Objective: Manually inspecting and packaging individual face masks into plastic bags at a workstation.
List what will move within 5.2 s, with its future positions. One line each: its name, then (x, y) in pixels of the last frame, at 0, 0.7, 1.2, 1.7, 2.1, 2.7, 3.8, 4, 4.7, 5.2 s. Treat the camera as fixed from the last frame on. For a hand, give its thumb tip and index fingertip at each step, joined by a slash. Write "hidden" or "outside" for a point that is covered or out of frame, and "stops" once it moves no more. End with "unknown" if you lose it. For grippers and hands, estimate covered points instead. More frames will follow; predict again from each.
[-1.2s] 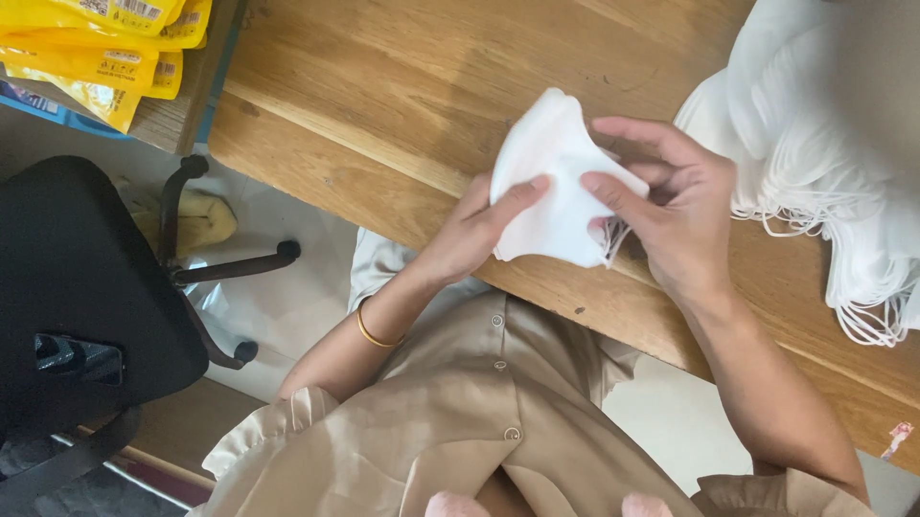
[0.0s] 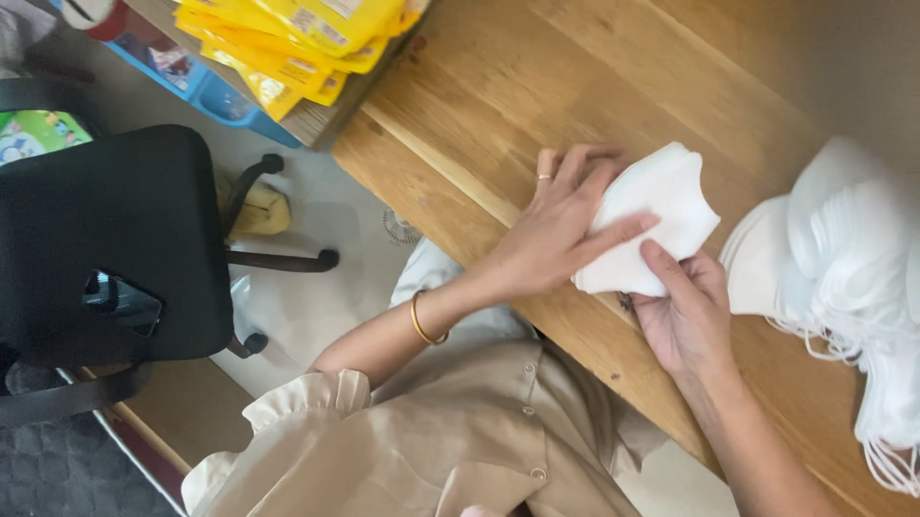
stack of white face masks: (650, 218) (636, 223) (631, 225) (718, 219) (742, 209) (692, 213) (662, 222) (658, 224) (624, 246) (629, 255)
yellow plastic mask bag: (331, 17) outside outside (575, 137) (570, 183) (552, 167) (543, 160) (542, 159) (545, 142) (577, 126)
left hand: (649, 227)/(635, 181) (379, 33)/outside outside (544, 192)/(536, 206) (584, 252)/(605, 232) (601, 241)/(613, 225) (560, 246)/(578, 232) (556, 235)/(575, 229) (574, 189)/(561, 192) (606, 201)/(612, 196)
right hand: (650, 253)/(648, 218) (645, 245)/(639, 220) (640, 249)/(633, 235) (716, 249)/(749, 205) (742, 233)/(771, 192) (699, 234)/(705, 201) (673, 236)/(663, 215) (664, 239)/(654, 221) (632, 258)/(633, 236) (626, 255)/(631, 230)

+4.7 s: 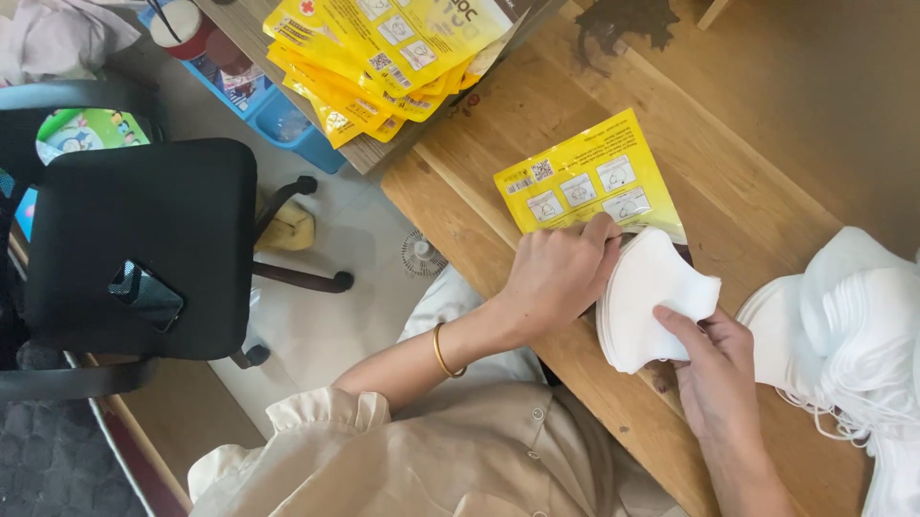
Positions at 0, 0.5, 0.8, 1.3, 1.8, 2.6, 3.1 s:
stack of white face masks: (651, 299) (656, 309) (673, 305) (712, 297) (694, 304) hidden hidden
yellow plastic mask bag: (592, 194) (628, 184) (623, 203) (655, 206) (712, 270) (617, 367) (633, 333)
left hand: (610, 240)/(596, 241) (641, 254)/(648, 250) (655, 270)/(655, 270) (667, 284)/(681, 278) (728, 355)/(746, 353) (696, 333)/(663, 331) (657, 254)/(629, 274)
right hand: (659, 312)/(661, 291) (654, 307)/(659, 284) (677, 302)/(681, 284) (708, 303)/(711, 294) (748, 314)/(717, 284) (683, 338)/(683, 343) (706, 323)/(722, 300)

